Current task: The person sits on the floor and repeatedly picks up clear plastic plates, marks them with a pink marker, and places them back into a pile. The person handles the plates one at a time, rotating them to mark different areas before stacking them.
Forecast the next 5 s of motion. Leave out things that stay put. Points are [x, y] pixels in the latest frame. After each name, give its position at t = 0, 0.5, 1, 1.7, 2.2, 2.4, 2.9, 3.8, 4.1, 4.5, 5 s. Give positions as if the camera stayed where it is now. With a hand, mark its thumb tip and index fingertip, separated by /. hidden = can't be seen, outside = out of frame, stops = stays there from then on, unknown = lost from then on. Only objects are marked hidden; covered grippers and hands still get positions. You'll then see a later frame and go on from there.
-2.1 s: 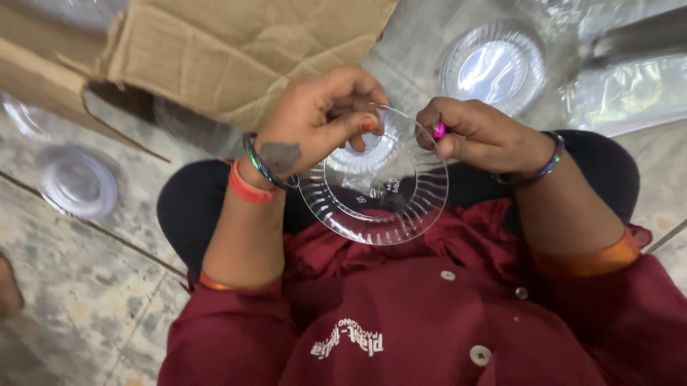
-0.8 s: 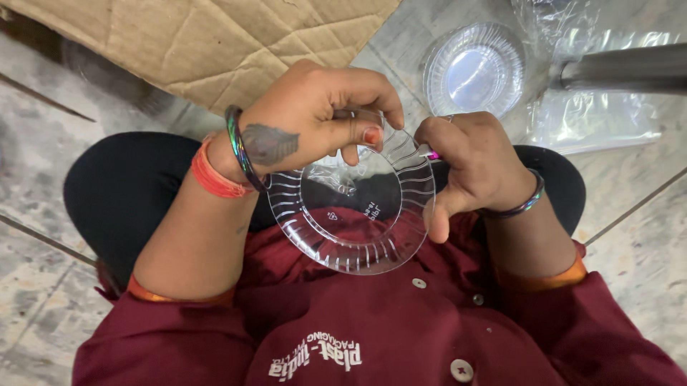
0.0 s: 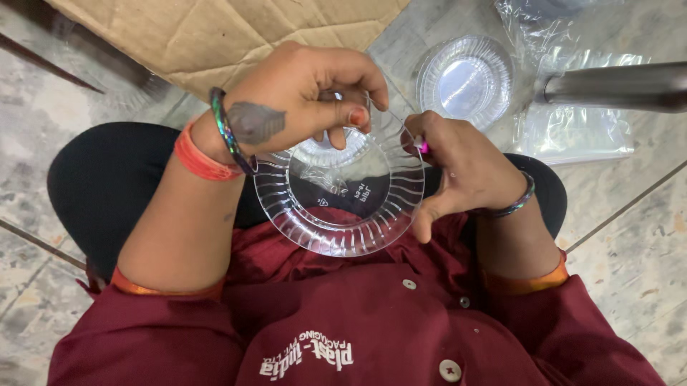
pink marker-like tool: [423, 147] [429, 144] [485, 53] [412, 70] [443, 62] [425, 69] [515, 78] [506, 102] [532, 94] [542, 87] [537, 80]
clear plastic plate: [339, 177] [344, 156] [412, 83] [466, 86] stops
clear plastic plate: hidden hidden hidden [329, 105] [367, 103] [357, 107] [414, 50] [425, 65] [454, 42] [464, 38] [488, 10]
left hand: [366, 117]/[383, 105] [355, 90]/[367, 77] [372, 28]/[371, 5] [334, 52]/[335, 29] [360, 79]/[353, 40] [333, 54]/[330, 46] [342, 50]/[351, 46] [368, 39]/outside [386, 54]/outside [394, 64]/[378, 17] [406, 87]/[383, 11]
right hand: [424, 243]/[417, 140] [414, 209]/[427, 135] [457, 53]/[457, 39] [387, 82]/[410, 56] [421, 60]/[417, 57] [408, 65]/[407, 60] [481, 50]/[512, 10] [487, 69]/[517, 28] [516, 59]/[545, 33] [526, 52]/[550, 30] [519, 50]/[551, 33]

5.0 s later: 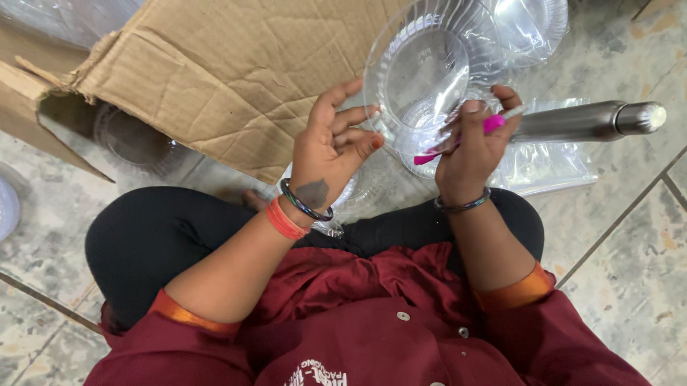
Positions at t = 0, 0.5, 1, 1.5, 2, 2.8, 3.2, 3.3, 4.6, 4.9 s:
pink marker-like tool: [489, 125] [447, 137] [464, 136] [416, 166] [418, 169] [416, 165] [416, 170] [414, 175] [498, 100] [461, 116]
clear plastic plate: [438, 77] [390, 154] [369, 139] [349, 188] [349, 182] [347, 179] [346, 169] [343, 156] [434, 140] [434, 140]
clear plastic plate: hidden hidden hidden hidden hidden hidden hidden hidden [339, 178] [391, 139]
left hand: [380, 140]/[355, 85] [337, 138]/[363, 85] [331, 103]/[331, 73] [339, 135]/[355, 109] [336, 131]/[352, 104] [336, 129]/[350, 103] [326, 113]/[332, 86] [320, 104]/[323, 75] [350, 139]/[353, 131] [356, 106]/[357, 100]
right hand: [469, 104]/[493, 89] [418, 134]/[425, 99] [433, 136]/[428, 108] [415, 250]/[397, 163] [406, 245]/[411, 158] [401, 240]/[412, 152] [401, 211]/[413, 163] [398, 194]/[409, 163] [480, 100]/[494, 92] [439, 117]/[431, 103]

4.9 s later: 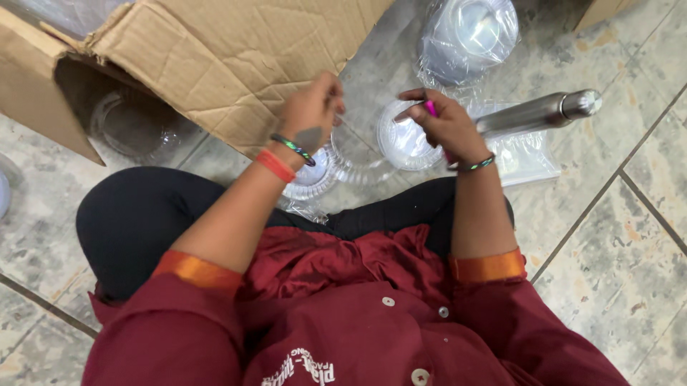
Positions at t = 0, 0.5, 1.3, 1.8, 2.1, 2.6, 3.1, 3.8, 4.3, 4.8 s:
pink marker-like tool: [432, 109] [430, 125] [443, 124] [453, 122] [426, 134] [450, 125] [430, 131] [441, 132] [393, 138] [373, 155]
clear plastic plate: [370, 131] [369, 123] [391, 87] [381, 127] [366, 161] [389, 106] [374, 142] [376, 134] [327, 167] [310, 178]
left hand: [338, 101]/[339, 95] [340, 97]/[337, 62] [341, 100]/[327, 55] [343, 102]/[354, 75] [356, 116]/[366, 97] [355, 117]/[331, 70] [356, 123]/[365, 97] [345, 107]/[347, 80] [326, 118]/[350, 106] [322, 130]/[347, 122]
right hand: [412, 110]/[406, 100] [405, 114]/[415, 82] [425, 103]/[456, 75] [436, 106]/[444, 80] [402, 126]/[397, 107] [434, 100]/[450, 85] [405, 124]/[402, 98] [414, 115]/[422, 92] [396, 128]/[379, 141] [374, 222]/[369, 160]

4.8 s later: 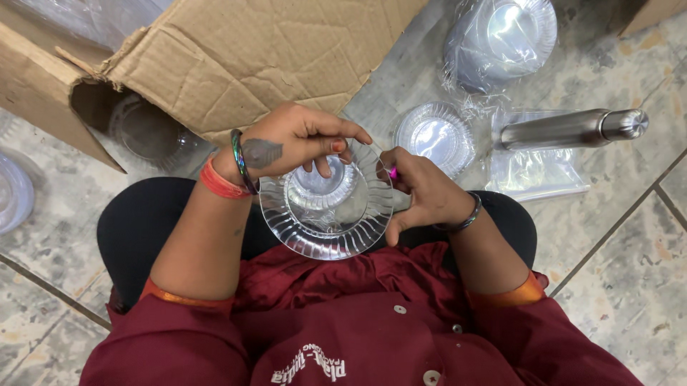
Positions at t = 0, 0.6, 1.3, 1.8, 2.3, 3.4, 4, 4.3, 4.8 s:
pink marker-like tool: [393, 173] [402, 182] [441, 140] [417, 148] [407, 152] [394, 136] [487, 118] [488, 113] [478, 120]
clear plastic plate: [326, 196] [328, 182] [380, 118] [348, 149] [335, 130] [332, 114] [437, 143] stops
left hand: [341, 147]/[367, 139] [333, 131]/[355, 121] [349, 104]/[339, 62] [331, 110]/[344, 68] [318, 96]/[322, 55] [315, 87]/[315, 52] [328, 109]/[326, 98] [321, 144]/[320, 120] [322, 116]/[323, 113]
right hand: [391, 244]/[388, 176] [385, 221]/[402, 175] [414, 128]/[436, 86] [412, 206]/[405, 136] [386, 171]/[408, 139] [388, 146]/[397, 143] [477, 118]/[484, 121] [466, 115]/[490, 112] [455, 125]/[477, 114]

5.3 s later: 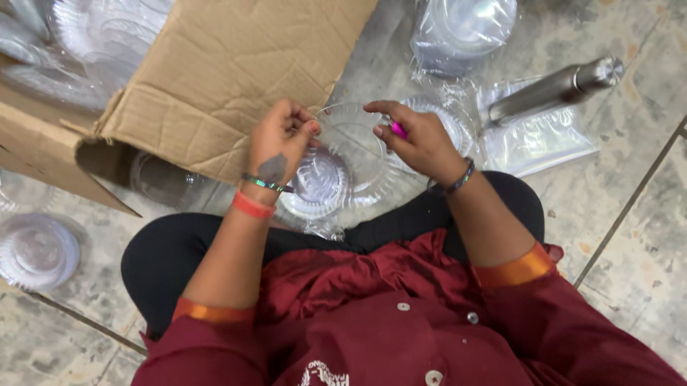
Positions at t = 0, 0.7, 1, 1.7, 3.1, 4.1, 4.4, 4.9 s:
pink marker-like tool: [397, 129] [415, 134] [433, 129] [439, 121] [440, 128] [433, 94] [421, 104] [380, 149]
clear plastic plate: [346, 155] [336, 116] [351, 116] [372, 148] [374, 124] [421, 132] stops
clear plastic plate: hidden hidden hidden hidden hidden [323, 180] [328, 183] [343, 185]
left hand: [318, 122]/[311, 115] [301, 111]/[280, 83] [314, 120]/[289, 100] [342, 137]/[338, 102] [321, 129]/[307, 100] [322, 133]/[324, 132] [343, 147]/[345, 146] [354, 147]/[354, 141]
right hand: [379, 133]/[373, 113] [387, 128]/[398, 79] [405, 118]/[415, 83] [414, 107]/[408, 93] [420, 109]/[429, 93] [412, 95]/[420, 85] [403, 103]/[407, 94] [363, 162]/[364, 146]

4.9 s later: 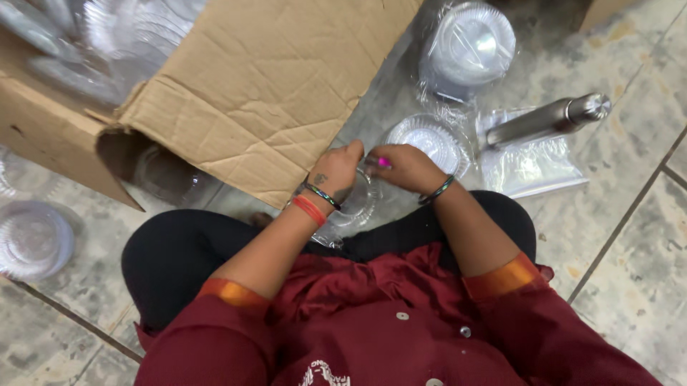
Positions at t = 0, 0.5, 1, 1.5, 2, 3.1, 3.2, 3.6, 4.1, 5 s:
pink marker-like tool: [383, 163] [452, 124] [429, 160] [426, 155] [443, 140] [396, 182] [396, 183] [400, 184] [402, 185] [397, 172]
clear plastic plate: [343, 195] [384, 143] [344, 125] [362, 180] [368, 145] [337, 217] [337, 216] [336, 211] [336, 206] [336, 198]
left hand: [358, 159]/[358, 153] [281, 93]/[283, 91] [307, 105]/[295, 82] [341, 142]/[345, 113] [321, 117]/[322, 94] [335, 162]/[357, 151] [337, 161]/[357, 151] [333, 156]/[352, 145] [328, 151]/[346, 137] [325, 144]/[341, 130]
right hand: [366, 174]/[367, 159] [426, 111]/[424, 98] [401, 143]/[413, 102] [398, 146]/[393, 124] [429, 127]/[416, 107] [410, 251]/[396, 187] [409, 252]/[396, 184] [404, 248]/[398, 179] [399, 225]/[399, 183] [407, 225]/[396, 177]

